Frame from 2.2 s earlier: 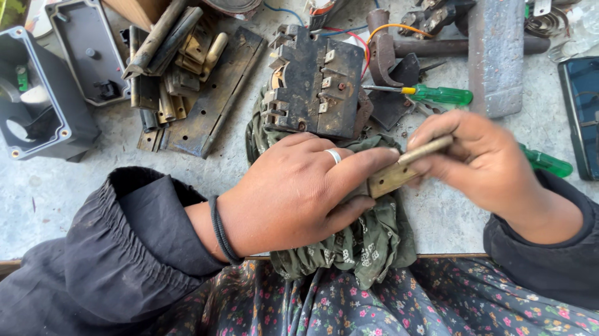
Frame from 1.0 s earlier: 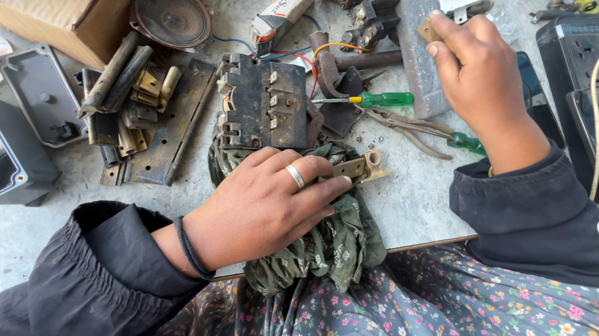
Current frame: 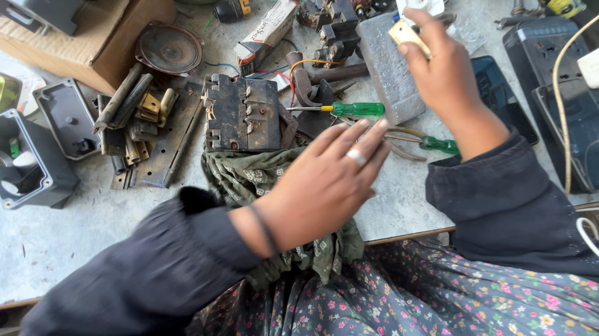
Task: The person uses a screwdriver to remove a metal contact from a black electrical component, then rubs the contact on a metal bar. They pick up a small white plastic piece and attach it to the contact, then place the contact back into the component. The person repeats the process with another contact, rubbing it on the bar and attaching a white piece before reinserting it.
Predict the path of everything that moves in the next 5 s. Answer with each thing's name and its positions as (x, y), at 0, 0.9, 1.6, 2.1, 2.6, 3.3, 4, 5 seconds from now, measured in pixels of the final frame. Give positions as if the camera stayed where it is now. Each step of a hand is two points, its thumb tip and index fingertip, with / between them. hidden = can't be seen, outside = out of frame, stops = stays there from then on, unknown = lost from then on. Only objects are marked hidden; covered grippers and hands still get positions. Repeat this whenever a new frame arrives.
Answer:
flat brass plate with holes: (410, 39) (416, 63) (455, 172) (453, 179) (446, 175) (444, 167) hidden (433, 160)
left hand: (370, 189)/(380, 139) (406, 147)/(402, 91) (434, 185)/(448, 140) (432, 153)/(445, 149) (432, 150)/(444, 145) (422, 141)/(436, 136) (439, 155)/(439, 130) (430, 167)/(438, 141)
right hand: (402, 44)/(408, 17) (418, 72)/(417, 38) (486, 168)/(459, 135) (478, 176)/(452, 150) (474, 174)/(450, 155) (467, 167)/(438, 155) (464, 174)/(456, 153) (431, 186)/(440, 147)

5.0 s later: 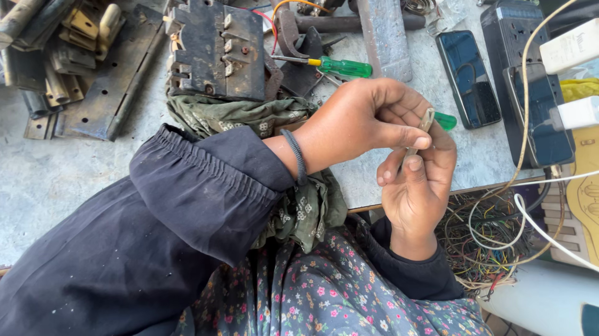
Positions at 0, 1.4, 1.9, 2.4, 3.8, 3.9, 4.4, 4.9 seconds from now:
flat brass plate with holes: (420, 133) (440, 105) (398, 90) (427, 80) (421, 132) (413, 143) (428, 129) (429, 131)
brass bracket with round socket: (295, 129) (295, 129) (295, 129) (295, 129) (295, 129) (295, 129) (295, 129) (331, 134)
left hand: (421, 139)/(428, 114) (383, 132)/(396, 88) (376, 141)/(378, 86) (377, 146)/(381, 80) (405, 137)/(399, 115) (406, 128)/(388, 120) (323, 145)/(316, 126) (321, 112)/(321, 110)
right hand: (417, 159)/(424, 122) (431, 114)/(441, 86) (410, 109)/(403, 82) (425, 90)/(421, 69) (423, 147)/(433, 117) (417, 151)/(426, 119) (436, 143)/(443, 108) (438, 147)/(452, 108)

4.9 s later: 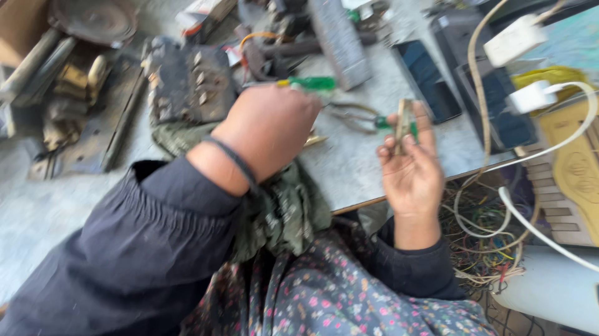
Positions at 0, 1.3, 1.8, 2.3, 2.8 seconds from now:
flat brass plate with holes: (402, 126) (405, 130) (391, 145) stops
brass bracket with round socket: (314, 140) (357, 89) (371, 122) stops
left hand: (302, 123)/(302, 121) (362, 106)/(342, 85) (369, 122)/(361, 106) (373, 139)/(375, 105) (366, 138)/(377, 102)
right hand: (413, 138)/(420, 103) (404, 149)/(420, 112) (367, 169)/(390, 131) (382, 157)/(388, 130) (372, 159)/(389, 132)

